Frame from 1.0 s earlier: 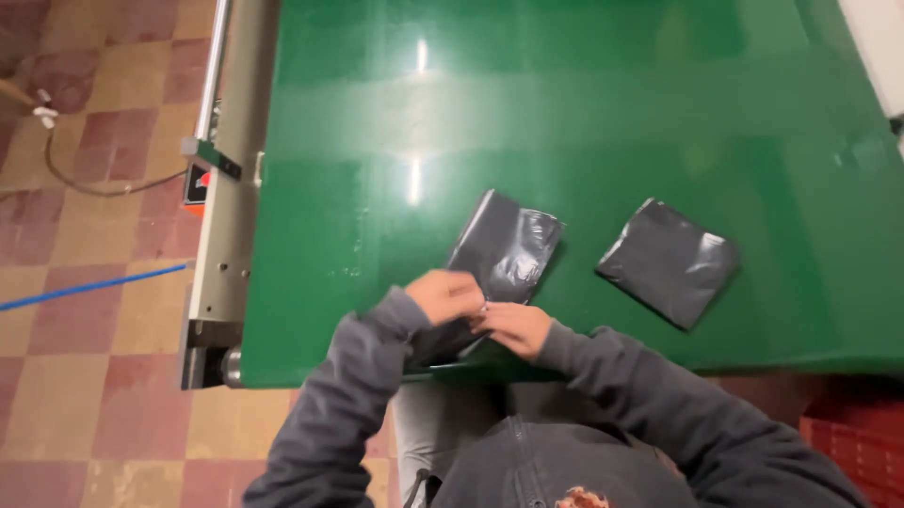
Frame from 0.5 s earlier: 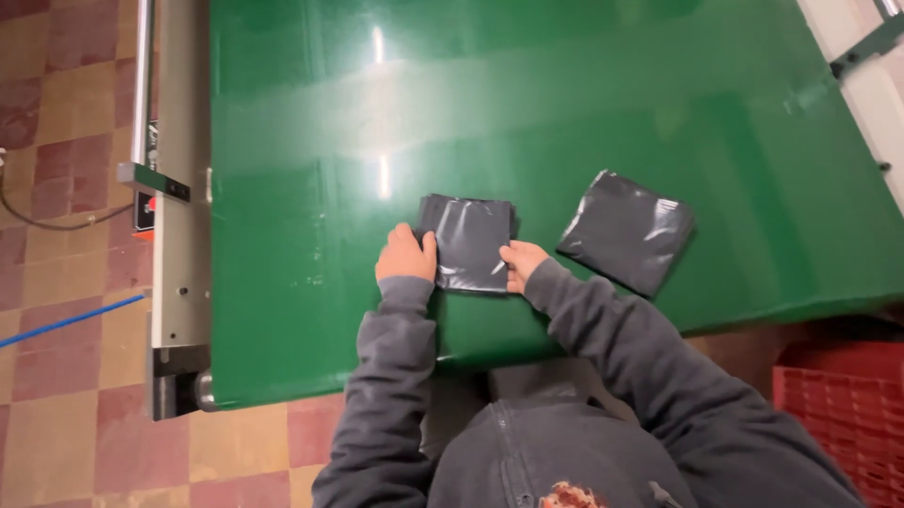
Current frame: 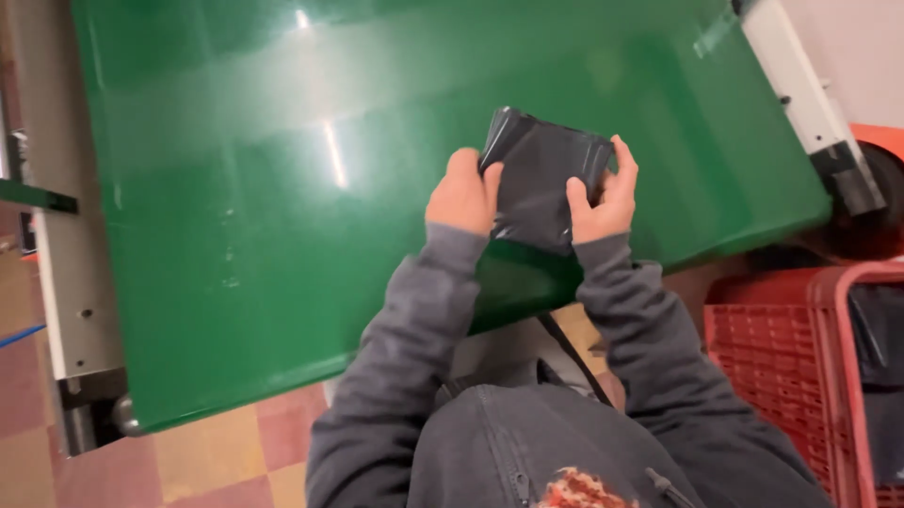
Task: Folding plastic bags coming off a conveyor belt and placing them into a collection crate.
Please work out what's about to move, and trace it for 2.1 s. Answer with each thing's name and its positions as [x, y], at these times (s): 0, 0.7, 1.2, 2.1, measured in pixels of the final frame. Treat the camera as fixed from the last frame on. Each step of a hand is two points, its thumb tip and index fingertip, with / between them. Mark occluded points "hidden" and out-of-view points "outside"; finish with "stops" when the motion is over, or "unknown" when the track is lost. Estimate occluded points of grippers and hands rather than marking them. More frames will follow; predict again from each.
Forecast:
folded black plastic bag: [544, 181] [614, 191] outside outside
folded black plastic bag: [563, 196] [605, 208] outside hidden
left hand: [499, 170]/[475, 166] [592, 198]/[593, 174] [638, 287]/[625, 245] [537, 313]/[527, 275]
right hand: [570, 182]/[611, 142] [630, 185]/[633, 131] outside [789, 286]/[822, 286]

